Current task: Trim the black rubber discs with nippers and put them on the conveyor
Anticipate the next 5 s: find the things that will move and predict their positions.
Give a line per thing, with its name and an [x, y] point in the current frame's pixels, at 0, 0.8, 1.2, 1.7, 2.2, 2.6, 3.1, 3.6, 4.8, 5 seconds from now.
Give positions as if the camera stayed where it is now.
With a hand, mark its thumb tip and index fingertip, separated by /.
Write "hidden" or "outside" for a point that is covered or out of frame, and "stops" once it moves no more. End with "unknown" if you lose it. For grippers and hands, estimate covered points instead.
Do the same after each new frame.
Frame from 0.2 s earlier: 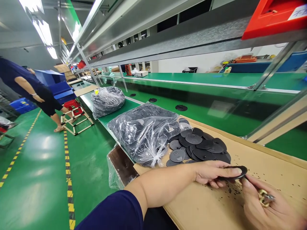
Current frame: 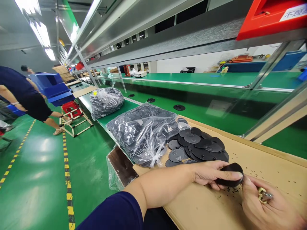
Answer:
nippers with cream handles: hidden [254, 197] [274, 199] [279, 202] [248, 183] [235, 179] [234, 176] stops
bunch of black rubber discs: [230, 175] [231, 170] [230, 169] [232, 171] [218, 156] [220, 158] stops
left hand: [246, 184]/[246, 176] [238, 173]/[239, 161] [237, 175]/[224, 164] [237, 179]/[225, 170] [223, 154]/[217, 154] [228, 158]/[219, 155] [230, 159]/[220, 154] stops

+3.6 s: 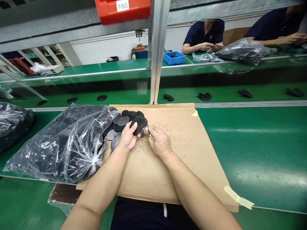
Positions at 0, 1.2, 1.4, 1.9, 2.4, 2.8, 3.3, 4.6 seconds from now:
nippers with cream handles: [148, 131] [148, 131] [148, 131] [151, 131] [152, 130] [144, 136] [144, 136] [160, 127]
bunch of black rubber discs: [137, 125] [137, 126] [137, 126] [136, 124] [135, 124] [134, 129] [134, 131] [131, 110]
left hand: [139, 123]/[136, 122] [139, 123]/[137, 122] [139, 123]/[137, 122] [138, 124]/[134, 119] [135, 121]/[134, 119] [136, 121]/[138, 122] [139, 124]/[139, 124] [131, 106]/[129, 105]
right hand: [151, 135]/[146, 126] [151, 136]/[146, 127] [152, 136]/[146, 127] [151, 134]/[147, 125] [149, 133]/[148, 123] [144, 139]/[141, 130] [145, 139]/[142, 131] [156, 125]/[154, 123]

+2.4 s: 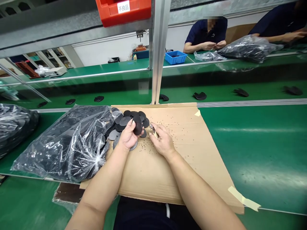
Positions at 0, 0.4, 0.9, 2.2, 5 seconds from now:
nippers with cream handles: [153, 130] [146, 136] [146, 136] [162, 127] [156, 129]
bunch of black rubber discs: [137, 125] [136, 129] [136, 131] [133, 110] [119, 101]
bunch of black rubber discs: [164, 97] [164, 97] [164, 97] [164, 97] [138, 124]
left hand: [137, 121]/[136, 119] [138, 121]/[139, 123] [141, 124]/[140, 124] [133, 107]/[131, 106] [142, 124]/[142, 125]
right hand: [151, 133]/[150, 123] [146, 139]/[143, 130] [147, 139]/[144, 131] [158, 125]/[156, 123] [148, 132]/[151, 128]

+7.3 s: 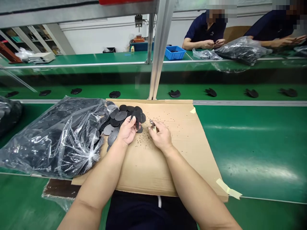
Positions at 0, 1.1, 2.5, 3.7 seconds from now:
nippers with cream handles: [153, 125] [145, 132] [139, 134] [158, 126]
bunch of black rubber discs: [136, 119] [137, 126] [127, 116] [144, 123]
left hand: [137, 116]/[134, 117] [141, 120]/[141, 119] [130, 116]/[127, 115] [149, 129]/[147, 122]
right hand: [150, 127]/[148, 122] [147, 135]/[142, 128] [141, 136]/[139, 133] [151, 125]/[153, 123]

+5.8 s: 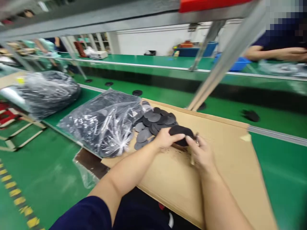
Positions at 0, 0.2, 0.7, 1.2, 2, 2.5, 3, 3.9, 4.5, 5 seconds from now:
nippers with cream handles: [196, 143] [197, 145] [197, 145] [191, 143] [181, 144] [191, 146] [191, 145] [199, 143] [202, 142] [204, 138]
bunch of black rubber discs: [182, 134] [182, 136] [181, 136] [171, 132] [169, 138] [177, 139] [176, 136] [157, 97] stops
bunch of black rubber discs: [202, 106] [202, 106] [202, 106] [202, 106] [202, 106] [202, 106] [202, 106] [184, 102] [185, 93] [172, 124]
left hand: [187, 136]/[185, 131] [187, 137]/[186, 132] [187, 137]/[185, 133] [187, 136]/[184, 129] [183, 135]/[182, 139] [184, 133]/[183, 140] [184, 132]/[184, 136] [187, 102]/[184, 97] [189, 97]/[186, 89] [174, 117]/[168, 114]
right hand: [188, 137]/[186, 135] [188, 138]/[186, 137] [190, 138]/[189, 138] [183, 139]/[184, 140] [181, 143]/[178, 137] [187, 143]/[181, 137] [187, 142]/[183, 134] [192, 136]/[191, 136] [193, 134]/[199, 133] [196, 135]/[197, 130]

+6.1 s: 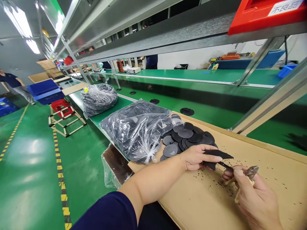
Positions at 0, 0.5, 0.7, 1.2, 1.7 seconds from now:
nippers with cream handles: [247, 176] [231, 172] [229, 171] [227, 169] [241, 174]
bunch of black rubber discs: [217, 159] [215, 152] [213, 153] [213, 154] [216, 151]
left hand: [225, 161]/[223, 152] [217, 151]/[211, 145] [218, 152]/[210, 144] [219, 152]/[210, 145] [219, 155]/[208, 143]
right hand: [236, 168]/[233, 171] [226, 171]/[226, 166] [227, 172]/[226, 165] [232, 176]/[226, 167] [234, 172]/[231, 165]

